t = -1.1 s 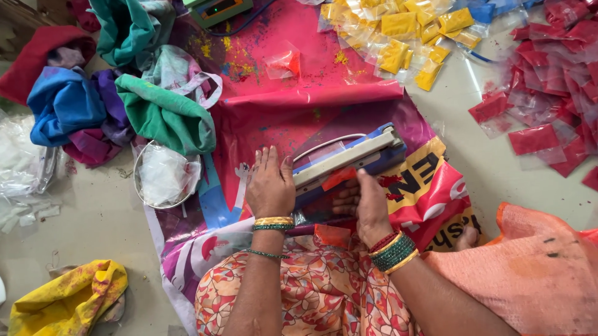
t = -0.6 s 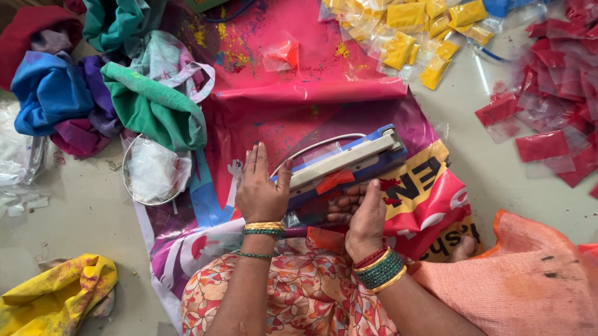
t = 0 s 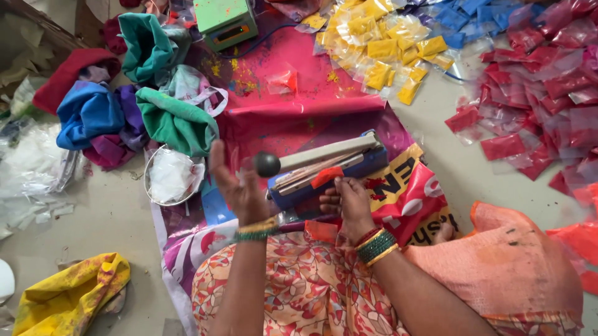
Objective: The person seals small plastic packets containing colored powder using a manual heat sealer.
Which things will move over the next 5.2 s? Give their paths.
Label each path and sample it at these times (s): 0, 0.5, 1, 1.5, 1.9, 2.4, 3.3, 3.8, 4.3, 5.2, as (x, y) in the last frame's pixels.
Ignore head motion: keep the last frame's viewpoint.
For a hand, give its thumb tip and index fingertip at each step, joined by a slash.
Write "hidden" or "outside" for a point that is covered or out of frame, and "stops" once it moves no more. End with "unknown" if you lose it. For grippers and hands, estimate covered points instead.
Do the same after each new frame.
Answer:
orange powder packet: (326, 176) (325, 171) (325, 169) (317, 188) (316, 196) (552, 153) hidden hidden hidden hidden
orange powder packet: (283, 82) (283, 82) (283, 82) (283, 82) (283, 82) (283, 82) (283, 82) (320, 72) (372, 207) hidden
orange powder packet: (320, 231) (320, 231) (320, 231) (320, 231) (320, 231) (320, 231) (320, 231) (320, 231) (326, 223) (337, 206)
left hand: (248, 166)/(216, 144) (302, 205)/(303, 199) (316, 193)/(318, 183) (305, 189)/(307, 185) (306, 193)/(306, 188) (298, 202)/(301, 202) (354, 237)/(363, 228) (344, 225)/(347, 228) (331, 212)/(328, 210) (331, 209)/(336, 202)
right hand: (340, 178)/(336, 182) (334, 172)/(333, 172) (333, 166)/(330, 164) (317, 182)/(315, 172) (320, 185)/(319, 183) (552, 150)/(565, 149) (286, 73)/(264, 70) (322, 58)/(323, 57) (381, 195)/(379, 191) (344, 206)/(342, 188)

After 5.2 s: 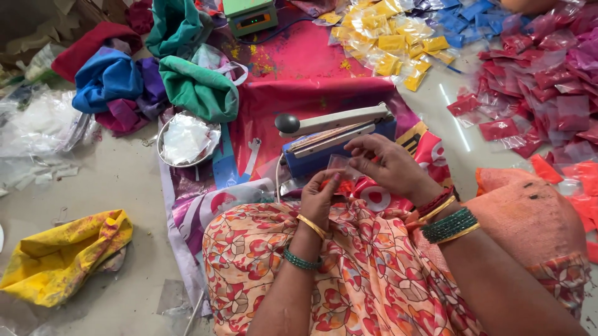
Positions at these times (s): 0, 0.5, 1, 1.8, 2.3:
orange powder packet: (342, 177) (338, 182) (332, 191) (326, 187) (334, 189)
left hand: (337, 177)/(342, 172) (320, 170)/(338, 171) (324, 172)/(324, 171) (311, 169)/(313, 166) (323, 172)/(324, 174)
right hand: (353, 165)/(352, 149) (352, 172)/(353, 162) (345, 165)/(341, 161) (336, 188)/(335, 183) (341, 160)/(339, 163)

